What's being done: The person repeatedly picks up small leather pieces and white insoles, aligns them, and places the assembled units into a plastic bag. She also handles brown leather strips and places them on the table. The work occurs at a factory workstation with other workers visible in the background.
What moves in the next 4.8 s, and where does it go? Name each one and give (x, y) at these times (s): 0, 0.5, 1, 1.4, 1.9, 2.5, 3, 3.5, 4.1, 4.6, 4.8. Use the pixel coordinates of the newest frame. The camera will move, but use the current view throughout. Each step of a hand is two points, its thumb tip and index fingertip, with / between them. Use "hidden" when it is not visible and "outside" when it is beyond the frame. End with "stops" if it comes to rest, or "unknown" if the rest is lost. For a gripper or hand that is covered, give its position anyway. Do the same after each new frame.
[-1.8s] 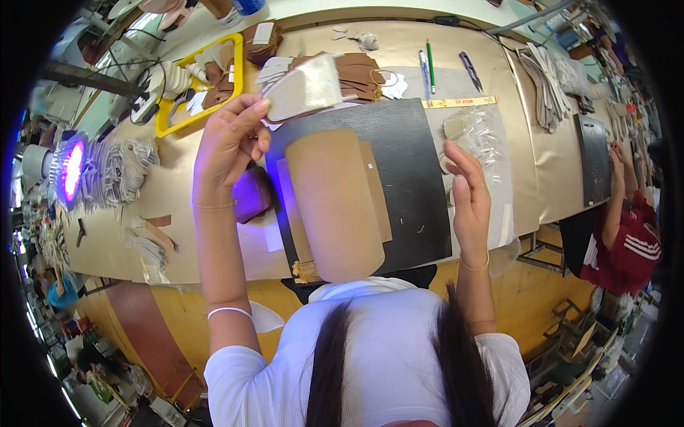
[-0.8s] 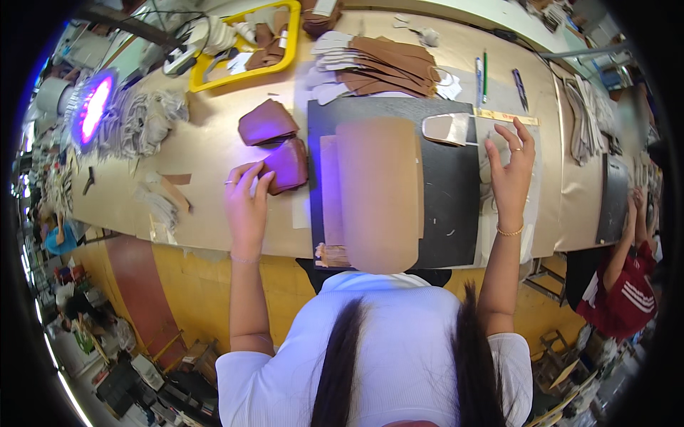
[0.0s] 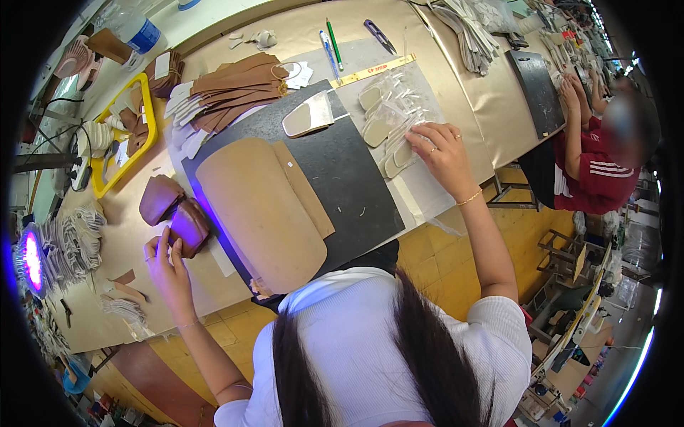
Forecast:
brown leather piece: (188, 227) (188, 227) (188, 227) (188, 227) (188, 227) (191, 226) (180, 222) (257, 244) (248, 250) (246, 253) (257, 255)
white insole piece: (401, 158) (400, 161) (422, 166) (431, 180) (441, 199) (438, 195) (435, 195) (392, 203) (294, 224) (298, 222) (299, 221)
left hand: (175, 241)/(166, 228) (177, 241)/(168, 227) (179, 240)/(170, 234) (180, 241)/(169, 237) (185, 237)/(175, 225) (189, 238)/(176, 229) (187, 238)/(176, 239) (239, 245)/(240, 250) (230, 223)/(250, 247) (231, 226)/(248, 253) (245, 235)/(254, 247)
right hand: (420, 148)/(409, 137) (420, 153)/(415, 147) (439, 182)/(432, 177) (441, 197)/(444, 195) (440, 194)/(443, 187) (439, 191)/(444, 183) (437, 189)/(442, 182) (430, 163)/(429, 157) (270, 222)/(268, 209) (268, 222)/(271, 210) (273, 221)/(275, 210)

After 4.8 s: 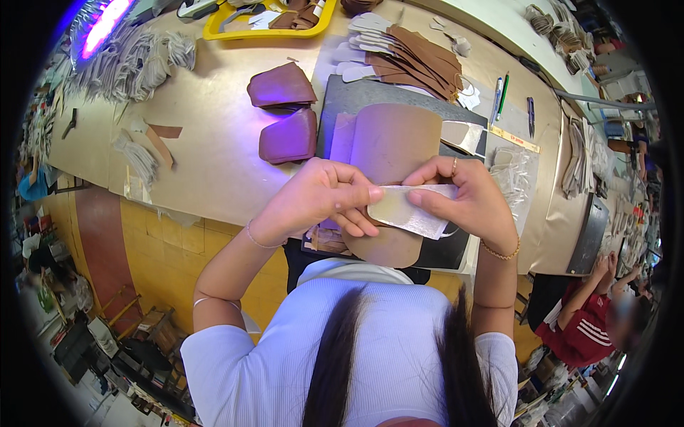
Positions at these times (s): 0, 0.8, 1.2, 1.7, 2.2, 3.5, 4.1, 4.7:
brown leather piece: (369, 213) (400, 182) (399, 181) (401, 183) (404, 184) hidden hidden hidden
white insole piece: (409, 209) (396, 205) (393, 205) (371, 211) (401, 203) (463, 136) stops
left hand: (376, 189)/(369, 204) (370, 199)/(365, 200) (368, 200)/(363, 200) (365, 200)/(358, 203) (373, 205)/(363, 206) (267, 139)/(260, 123) (267, 140)/(258, 131) (264, 141)/(252, 144)
right hand: (414, 197)/(414, 189) (430, 195)/(442, 137) (433, 192)/(458, 139) (380, 249)/(377, 183) (454, 236)/(450, 175) (501, 217)/(502, 202) (496, 220)/(500, 211) (498, 223)/(503, 223)

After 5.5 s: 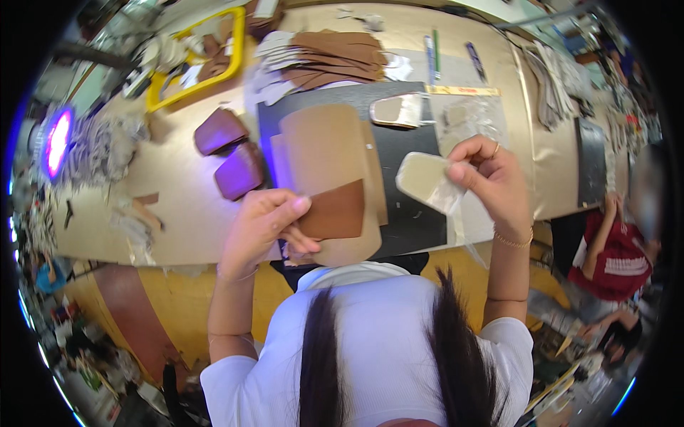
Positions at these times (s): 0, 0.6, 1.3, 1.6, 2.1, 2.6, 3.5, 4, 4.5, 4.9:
brown leather piece: (331, 211) (309, 220) (339, 193) (338, 193) (349, 203) (359, 212) hidden hidden hidden hidden
white insole piece: (430, 181) (342, 218) (341, 215) (339, 214) (337, 195) (339, 203) (403, 147) (409, 113) (396, 116) (396, 116)
left hand: (305, 198)/(304, 214) (300, 184)/(314, 220) (319, 214)/(312, 221) (317, 215)/(310, 222) (316, 208)/(309, 218) (332, 201)/(325, 212) (293, 190)/(295, 198) (233, 180)/(218, 167) (238, 179)/(223, 165) (238, 175)/(227, 160)
right hand: (446, 173)/(449, 166) (356, 198)/(361, 191) (367, 195)/(367, 159) (364, 194)/(369, 157) (321, 267)/(300, 198) (395, 200)/(402, 137) (448, 145)/(465, 99) (432, 109)/(441, 87) (475, 150)/(472, 132) (487, 172)/(479, 151)

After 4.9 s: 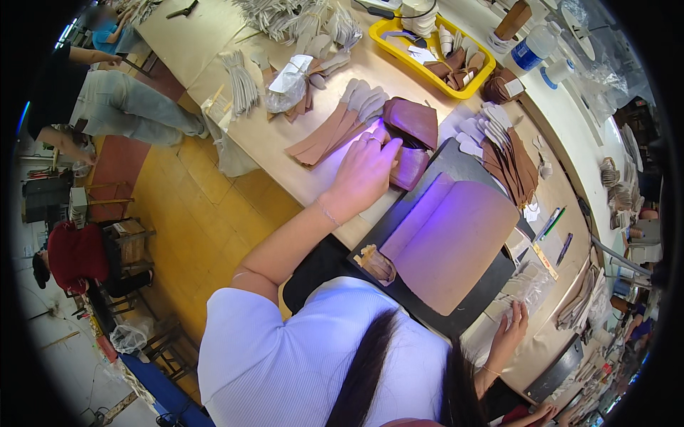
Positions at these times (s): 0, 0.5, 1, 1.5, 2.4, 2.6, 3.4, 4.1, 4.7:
brown leather piece: (406, 167) (406, 167) (408, 164) (413, 158) (461, 269) (461, 268) (436, 255) (466, 252) (461, 249)
white insole piece: hidden hidden hidden (475, 349) (471, 355) (483, 346) (464, 274) (460, 271) (461, 267)
left hand: (394, 161)/(399, 143) (394, 162)/(399, 146) (392, 163)/(395, 152) (399, 169)/(397, 165) (457, 254)/(449, 256) (456, 257)/(447, 258) (448, 226)/(439, 254) (442, 255)/(436, 256) (442, 252)/(436, 251)
right hand: (507, 318)/(517, 302) (505, 319)/(516, 305) (503, 320)/(509, 316) (477, 345)/(487, 343) (476, 366)/(482, 360) (491, 354)/(498, 351) (481, 272)/(483, 266) (477, 270)/(480, 263) (451, 281)/(495, 245)

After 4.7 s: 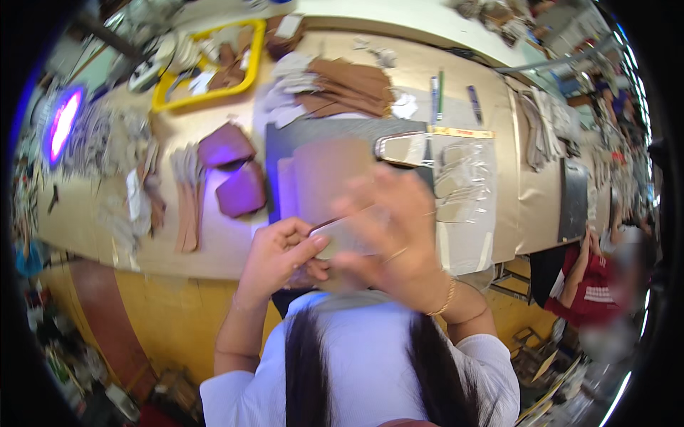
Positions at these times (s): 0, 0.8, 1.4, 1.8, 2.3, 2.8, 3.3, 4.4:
white insole piece: (344, 236) (345, 233) (406, 151) stops
brown leather piece: (240, 190) (240, 190) (240, 190) (240, 190) (240, 190) (243, 181) (291, 225) (321, 249)
white insole piece: hidden hidden hidden hidden (448, 212) (455, 222) (462, 231) (355, 246)
left hand: (320, 236)/(318, 236) (316, 233)/(309, 239) (234, 196)/(224, 183) (226, 191)/(217, 185) (224, 191)/(217, 185) (238, 202)/(231, 201) (273, 229)/(277, 223) (316, 219)/(330, 244)
right hand: (341, 260)/(339, 201) (386, 261)/(385, 187) (426, 145)/(435, 124) (429, 154)/(442, 135) (464, 216)/(464, 203) (468, 213)/(468, 201) (473, 239)/(477, 228) (364, 229)/(365, 220)

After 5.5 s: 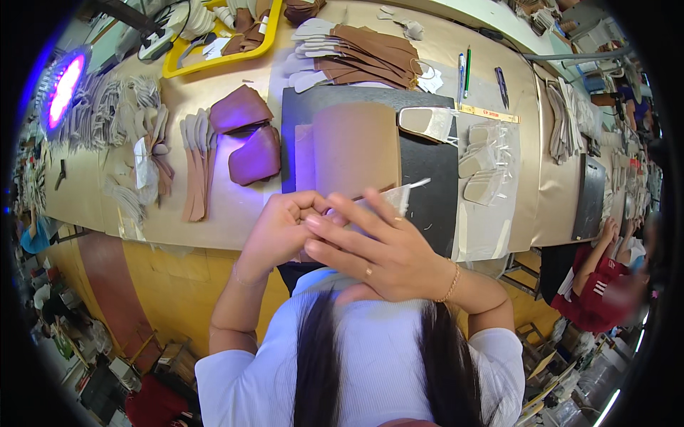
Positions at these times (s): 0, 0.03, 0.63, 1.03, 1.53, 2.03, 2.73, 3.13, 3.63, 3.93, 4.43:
brown leather piece: (381, 190) (382, 189) (369, 237) hidden hidden hidden hidden hidden hidden hidden hidden
white insole piece: (387, 203) (385, 200) (365, 218) (415, 200) (432, 124) (424, 130) stops
bundle of leather strips with plastic bag and tags: (147, 167) (147, 167) (147, 167) (147, 167) (161, 158) (155, 161) (210, 238) (279, 257) (297, 226) (301, 224) (310, 218)
left hand: (336, 214)/(331, 219) (335, 214)/(330, 219) (344, 218)/(336, 220) (370, 233)/(364, 212) (146, 142)/(145, 150) (143, 144)/(145, 141) (190, 218)/(211, 206) (240, 256)/(267, 223) (271, 231)/(254, 180) (279, 225)/(247, 170) (262, 204)/(265, 168)
right hand: (345, 279)/(329, 228) (338, 290)/(311, 236) (408, 250)/(410, 170) (451, 176)/(468, 122) (447, 115)/(461, 98) (455, 121)/(461, 109) (290, 295)/(274, 290) (318, 256)/(305, 246) (326, 290)/(308, 253) (345, 240)/(317, 228) (347, 273)/(357, 247)

